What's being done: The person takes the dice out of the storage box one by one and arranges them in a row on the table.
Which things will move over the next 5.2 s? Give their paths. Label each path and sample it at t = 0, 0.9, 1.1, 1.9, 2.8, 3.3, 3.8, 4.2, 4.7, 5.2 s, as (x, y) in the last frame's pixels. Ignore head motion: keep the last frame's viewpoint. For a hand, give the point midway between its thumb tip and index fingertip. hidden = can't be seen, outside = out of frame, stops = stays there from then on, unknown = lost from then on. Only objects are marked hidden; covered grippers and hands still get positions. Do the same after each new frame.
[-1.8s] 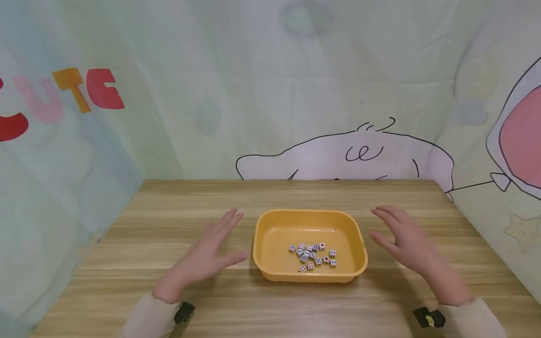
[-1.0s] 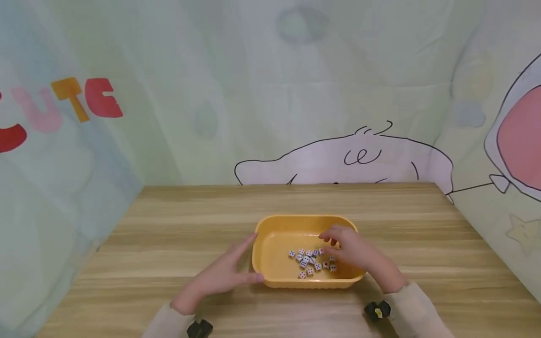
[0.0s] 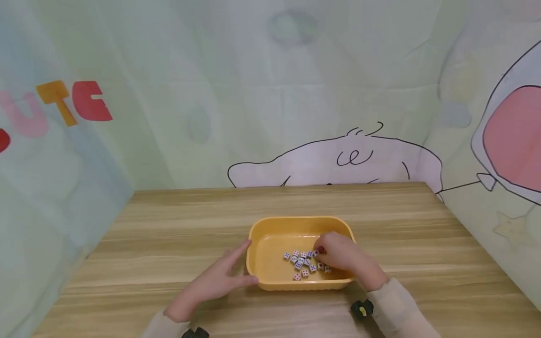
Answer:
white die with one red pip on top: (315, 253) (357, 227) (363, 236) (362, 253) (360, 245) stops
right hand: (305, 255) (344, 229) (349, 237) (350, 253) (348, 245) (347, 244) (347, 243) (348, 228) (320, 245) (315, 257)

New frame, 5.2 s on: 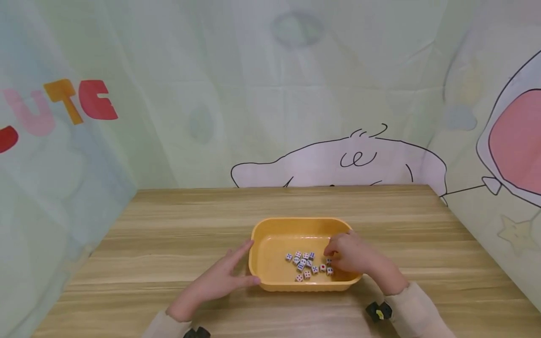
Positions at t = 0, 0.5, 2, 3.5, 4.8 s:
white die with blue pips: (328, 260) (328, 260) (372, 240) stops
right hand: (317, 258) (317, 259) (359, 240) (352, 230) (300, 256)

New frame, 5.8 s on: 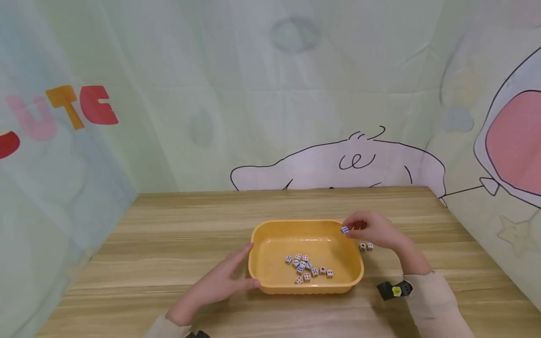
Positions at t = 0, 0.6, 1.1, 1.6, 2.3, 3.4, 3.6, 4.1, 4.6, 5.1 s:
white die with six blue pips on top: (345, 230) (376, 238) (377, 244) stops
white die with blue pips: (330, 273) (330, 273) (330, 273) (330, 273) (330, 273) (330, 273) (329, 273) (322, 272) (329, 253) (370, 237)
right hand: (334, 230) (365, 239) (366, 245) (365, 248) (351, 230) (320, 269) (318, 271) (311, 271) (318, 253) (355, 240)

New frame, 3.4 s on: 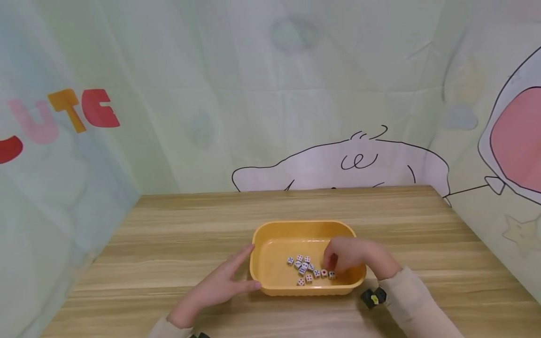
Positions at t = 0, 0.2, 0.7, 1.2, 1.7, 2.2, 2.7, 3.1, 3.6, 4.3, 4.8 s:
white die with blue pips: (331, 274) (331, 274) (324, 273) (331, 254) (372, 238) (386, 241) (387, 244) stops
right hand: (322, 270) (320, 272) (313, 273) (320, 255) (357, 240) (373, 242) (374, 245) (373, 247) (353, 227) (312, 259) (308, 273)

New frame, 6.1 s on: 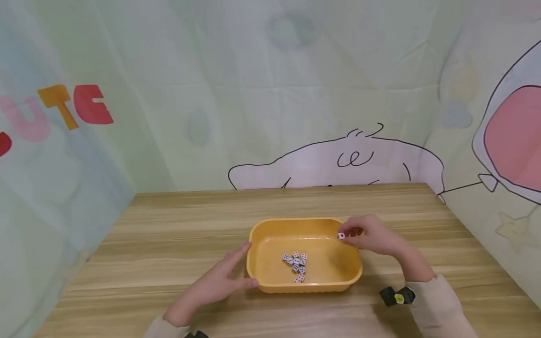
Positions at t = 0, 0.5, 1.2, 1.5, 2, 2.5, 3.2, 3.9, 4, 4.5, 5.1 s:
white die with one red pip on top: (341, 236) (377, 229) (389, 239) (388, 241) stops
right hand: (329, 237) (363, 230) (377, 239) (376, 242) (375, 244) (375, 237) (328, 235) (300, 249) (298, 251) (294, 256) (296, 258)

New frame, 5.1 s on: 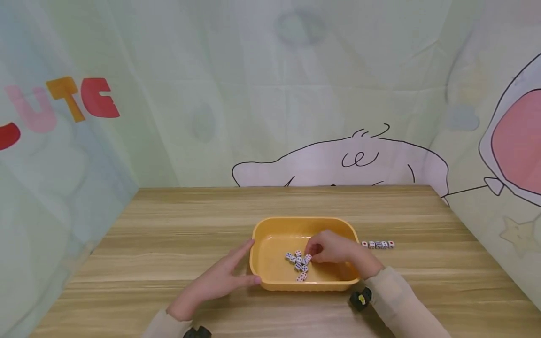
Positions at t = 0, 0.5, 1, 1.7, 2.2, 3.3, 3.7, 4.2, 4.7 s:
white die with four red pips on top: (308, 257) (315, 247) (358, 230) (398, 235) (398, 241) stops
right hand: (299, 257) (306, 248) (346, 232) (385, 236) (387, 242) (381, 231) (354, 229) (319, 251) (302, 273)

